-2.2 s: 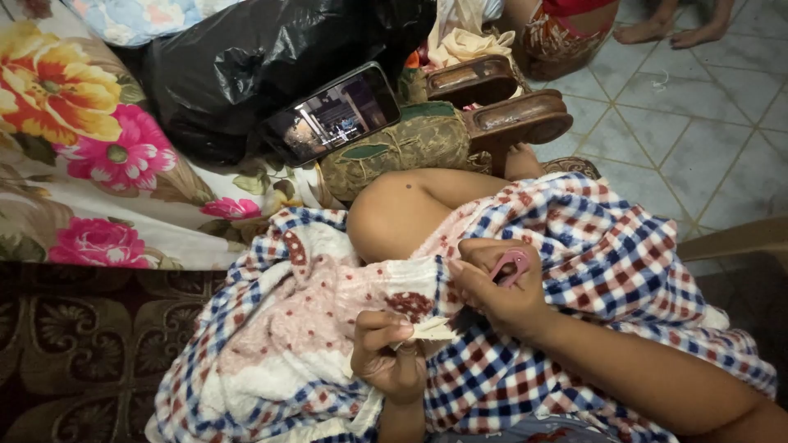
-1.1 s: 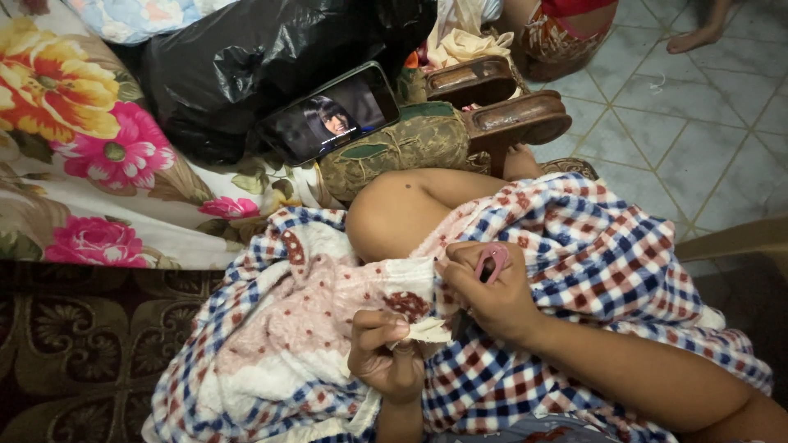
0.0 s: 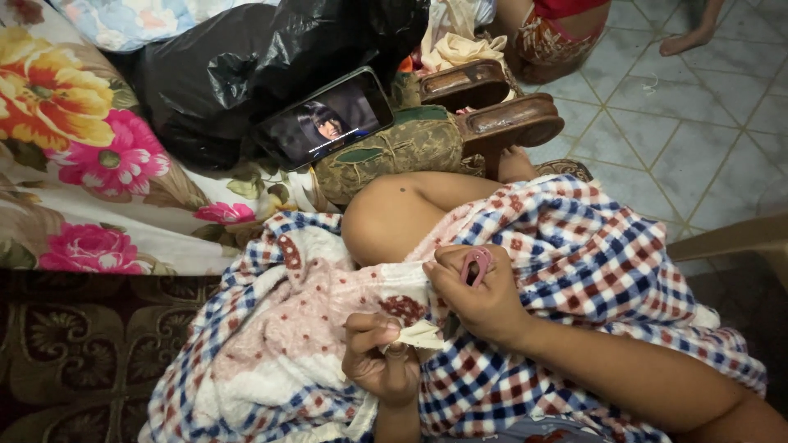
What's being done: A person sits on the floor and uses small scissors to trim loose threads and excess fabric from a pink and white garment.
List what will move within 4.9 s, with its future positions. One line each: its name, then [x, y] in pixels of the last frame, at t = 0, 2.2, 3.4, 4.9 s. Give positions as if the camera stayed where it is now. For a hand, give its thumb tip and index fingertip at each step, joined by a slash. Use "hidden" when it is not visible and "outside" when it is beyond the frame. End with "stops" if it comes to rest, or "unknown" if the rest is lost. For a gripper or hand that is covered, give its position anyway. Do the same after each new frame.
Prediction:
pink thread snips: [473, 276] [786, 340] [577, 253] [568, 234]
pink, white and plaid fleece garment: [424, 305] [449, 307] [463, 305] [510, 303]
left hand: [397, 336]/[395, 338] [436, 400]/[425, 375] [477, 375]/[499, 351] [498, 332]/[510, 319]
right hand: [430, 272]/[468, 299] outside/[631, 314] [642, 205]/[574, 234] [602, 189]/[562, 217]

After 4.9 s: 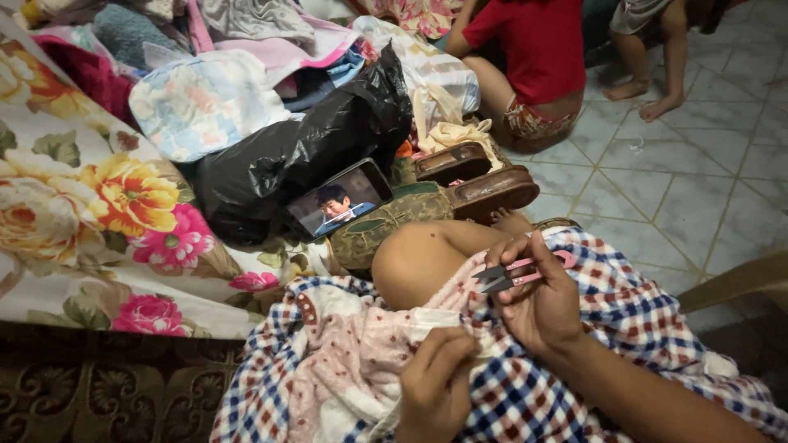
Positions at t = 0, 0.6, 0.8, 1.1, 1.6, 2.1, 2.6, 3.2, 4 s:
pink thread snips: [520, 272] [523, 272] [522, 273] [530, 295] [517, 277] [509, 292] [512, 287] [508, 294] [502, 295]
pink, white and plaid fleece garment: [478, 335] [463, 340] [460, 339] [449, 317] [446, 321] [444, 322] [442, 322] [439, 324] [435, 326]
left hand: [469, 361]/[476, 347] [406, 332]/[411, 322] [340, 353]/[347, 349] [465, 383]/[472, 357] [454, 350]/[459, 345] [454, 356]/[459, 350] [451, 352]/[455, 351] [451, 352]/[452, 355] [445, 356]/[446, 360]
right hand: [541, 233]/[511, 258] [544, 235]/[516, 259] [544, 235]/[514, 260] [556, 250]/[521, 284] [497, 263]/[506, 301] [466, 286]/[484, 319] [470, 280]/[487, 313] [464, 289]/[487, 321] [458, 294]/[487, 319]

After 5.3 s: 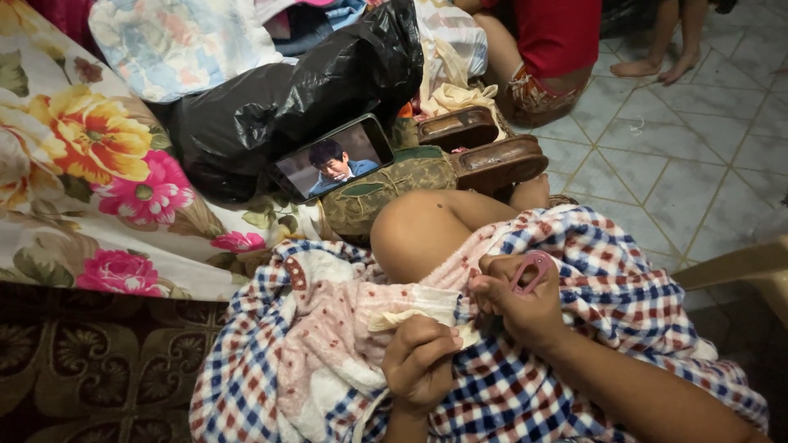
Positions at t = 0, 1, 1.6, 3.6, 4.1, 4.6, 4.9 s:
pink thread snips: [524, 279] [505, 271] [503, 275] [489, 289] [472, 288] [481, 270] [500, 246]
pink, white and plaid fleece garment: [451, 306] [439, 307] [439, 306] [387, 364] [387, 364] [387, 364] [401, 300]
left hand: [458, 337]/[458, 343] [440, 334]/[438, 338] [433, 337]/[430, 337] unknown
right hand: [474, 283]/[511, 308] [459, 276]/[494, 297] [457, 274]/[494, 298] [464, 273]/[480, 300] [492, 244]/[472, 276] [503, 227]/[477, 259] [530, 212]/[495, 236]

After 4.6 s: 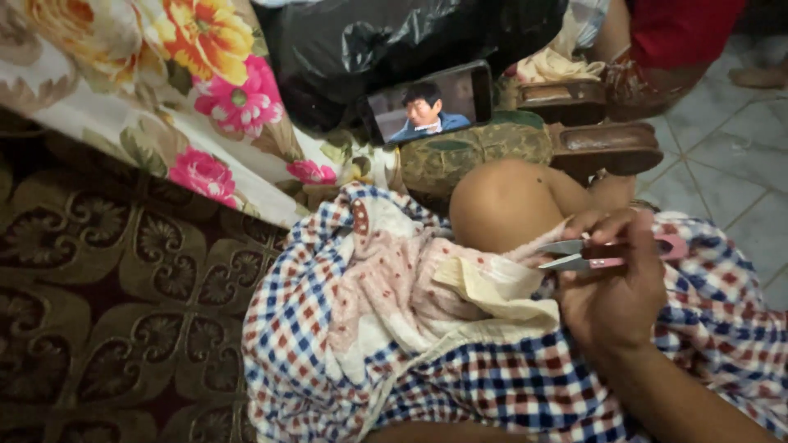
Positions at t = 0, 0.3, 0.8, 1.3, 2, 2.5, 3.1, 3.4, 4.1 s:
pink thread snips: [606, 255] [628, 235] [648, 252] [606, 271] [604, 268] [591, 264] [599, 257] [612, 280] [568, 258]
pink, white and plaid fleece garment: [490, 325] [506, 266] [542, 282] [538, 289] [536, 290] [534, 289] [531, 289] [521, 289] [512, 284]
left hand: outside [541, 328]/[571, 314] [531, 306]/[536, 308] [522, 308]/[528, 312] [515, 310]/[522, 315] [512, 310]/[520, 312] [505, 310]/[512, 309] [495, 314]/[507, 307] [496, 312]/[501, 308]
right hand: [648, 214]/[606, 242] [678, 204]/[627, 223] [619, 233]/[606, 277] [550, 261]/[586, 296] [552, 253]/[582, 292] [540, 252]/[567, 293] [549, 250]/[569, 285] [557, 255]/[543, 286] [522, 253]/[555, 287]

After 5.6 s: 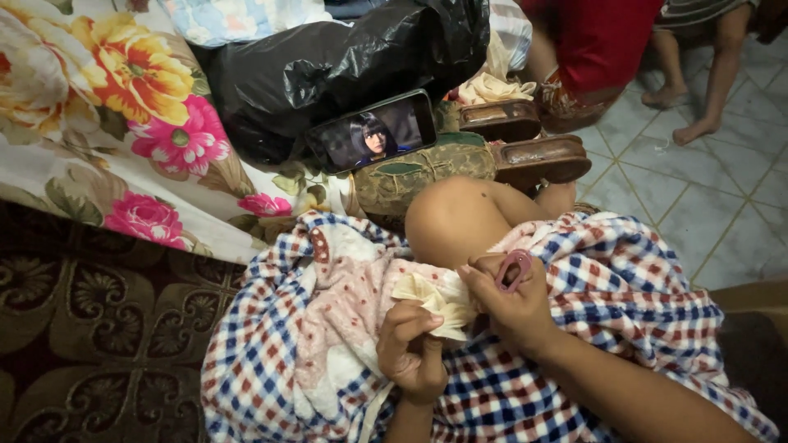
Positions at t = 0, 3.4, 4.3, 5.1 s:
pink thread snips: [511, 276] [509, 391] [552, 387] [541, 328]
pink, white and plaid fleece garment: [463, 310] [497, 339] stops
left hand: [440, 330]/[440, 322] [485, 389]/[503, 373] [494, 383]/[496, 377] [403, 377]/[401, 337]
right hand: [466, 274]/[500, 303] [490, 408]/[486, 439] [538, 408]/outside [515, 374]/[548, 377]

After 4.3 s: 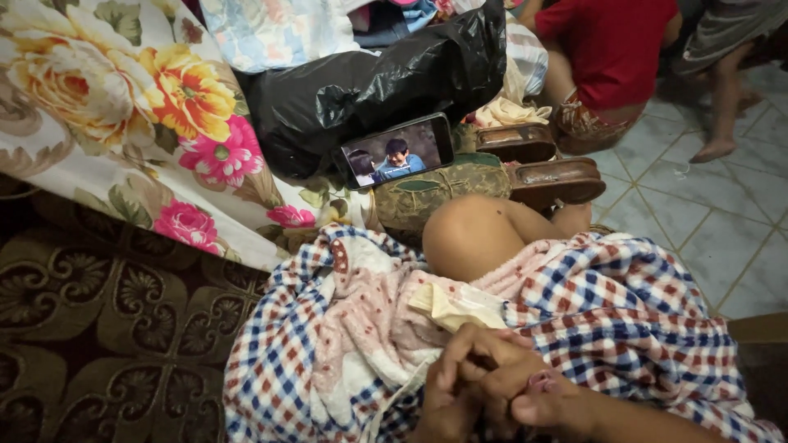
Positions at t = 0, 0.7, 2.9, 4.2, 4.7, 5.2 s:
pink thread snips: [542, 386] [536, 332] [474, 410] [495, 431] [471, 431] hidden
left hand: [491, 385]/[495, 380] [405, 375]/[404, 339] unknown
right hand: [524, 403]/[514, 442] [510, 376]/[541, 380] outside/[398, 402] outside/[423, 442] [433, 430]/[397, 420] [553, 420]/[539, 359]

